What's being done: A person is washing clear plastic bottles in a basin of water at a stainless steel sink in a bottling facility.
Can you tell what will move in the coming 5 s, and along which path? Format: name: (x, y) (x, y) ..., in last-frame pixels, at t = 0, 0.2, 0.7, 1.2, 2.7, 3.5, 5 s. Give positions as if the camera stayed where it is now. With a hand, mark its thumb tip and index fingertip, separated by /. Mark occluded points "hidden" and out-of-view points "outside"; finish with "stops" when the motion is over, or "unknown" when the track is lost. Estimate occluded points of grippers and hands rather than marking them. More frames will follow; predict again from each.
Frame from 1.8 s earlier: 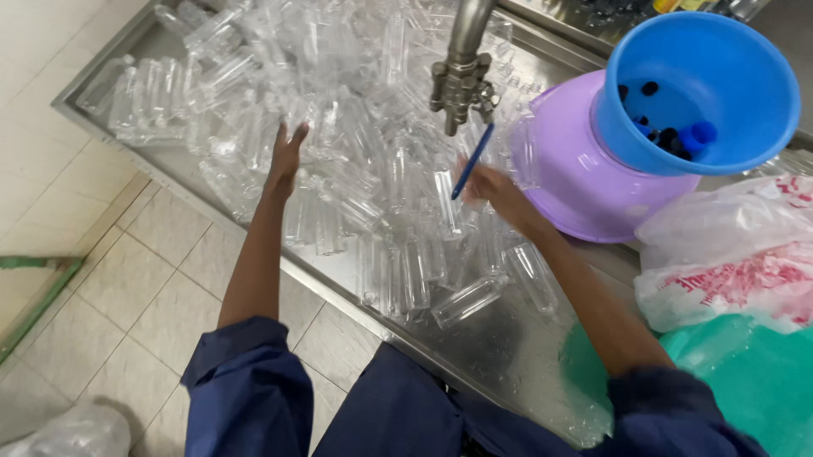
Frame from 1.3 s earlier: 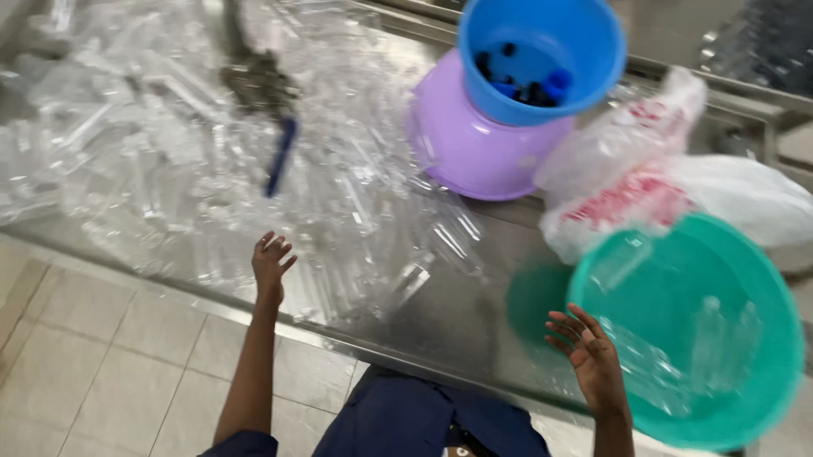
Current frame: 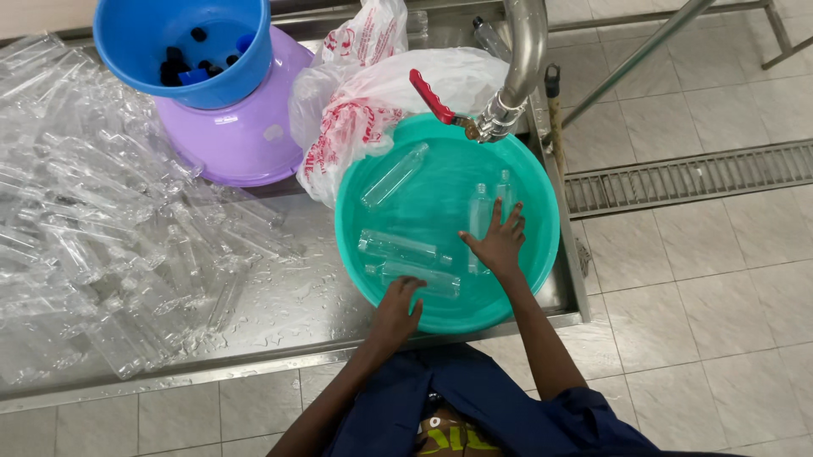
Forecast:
bunch of four clear plastic bottles: (451, 248) (448, 244) (460, 246) (461, 234) (455, 209) (447, 220) (440, 207)
left hand: (421, 304)/(424, 281) (422, 300)/(442, 275) (449, 312)/(477, 287) (428, 266)/(439, 246) (459, 231)/(415, 182) (456, 242)/(402, 203) (445, 218)/(396, 191)
right hand: (455, 238)/(502, 201) (455, 240)/(497, 201) (462, 237)/(508, 202) (464, 237)/(509, 204) (444, 231)/(491, 198) (441, 242)/(483, 217) (437, 220)/(467, 188)

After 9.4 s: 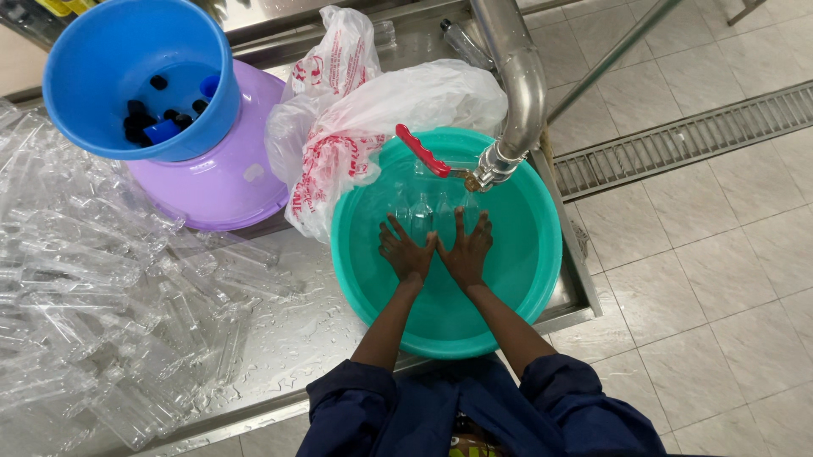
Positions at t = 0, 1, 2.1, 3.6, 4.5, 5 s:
bunch of four clear plastic bottles: (434, 225) (436, 257) (440, 288) (452, 315) (447, 311) (462, 311)
left hand: (441, 230)/(387, 212) (416, 241)/(428, 241) (429, 256)/(449, 271) (421, 285)/(443, 283) (429, 279)/(440, 290) (389, 302)/(428, 295)
right hand: (431, 236)/(460, 202) (452, 247)/(464, 233) (443, 277)/(455, 259) (470, 292)/(455, 288) (458, 288)/(446, 310) (544, 290)/(487, 288)

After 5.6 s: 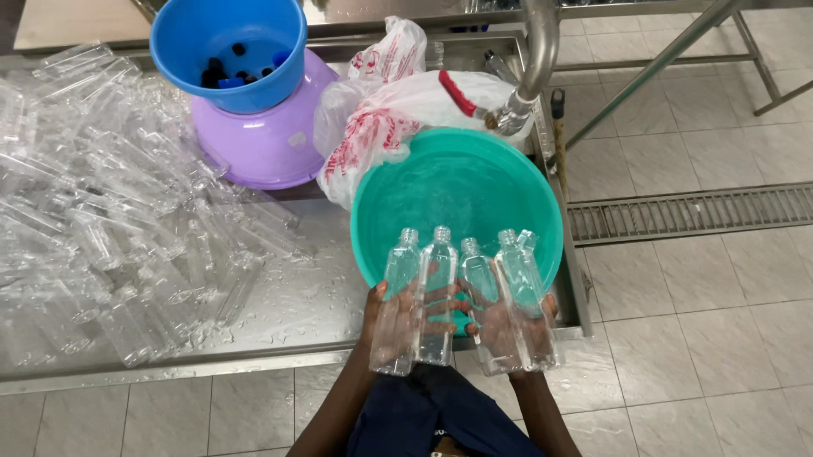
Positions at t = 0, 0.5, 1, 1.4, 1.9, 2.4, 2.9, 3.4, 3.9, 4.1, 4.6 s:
bunch of four clear plastic bottles: (460, 305) (443, 315) (450, 304) (461, 291) (464, 281) (359, 295) (147, 275) (128, 266) hidden hidden hidden
left hand: (386, 279)/(442, 271) (371, 287)/(430, 284) (378, 277)/(432, 281) (382, 268)/(440, 263) (377, 259)/(416, 257) (299, 301)/(343, 285) (102, 272)/(93, 275) (60, 214)/outside (45, 176)/outside (19, 198)/outside (159, 237)/(94, 243)
right hand: (557, 304)/(493, 265) (541, 314)/(473, 281) (545, 308)/(488, 279) (547, 288)/(487, 263) (534, 263)/(483, 267) (393, 268)/(375, 257) (126, 247)/(167, 218) (205, 244)/(214, 238) (356, 326)/(360, 315) (375, 319)/(378, 308) (473, 286)/(483, 265)

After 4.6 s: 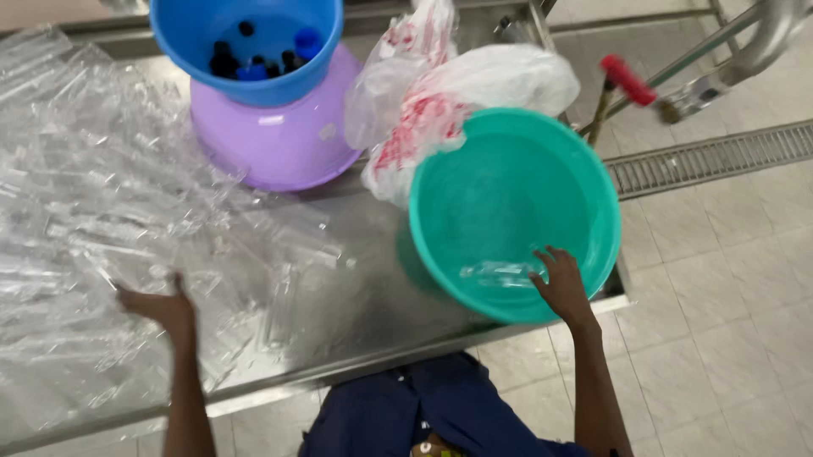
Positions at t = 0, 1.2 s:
white plastic bag with red print: (438, 104) (411, 63)
left hand: (181, 264)/(104, 281) (353, 19)/(374, 27)
right hand: (526, 274)/(532, 251) (452, 79)/(454, 45)

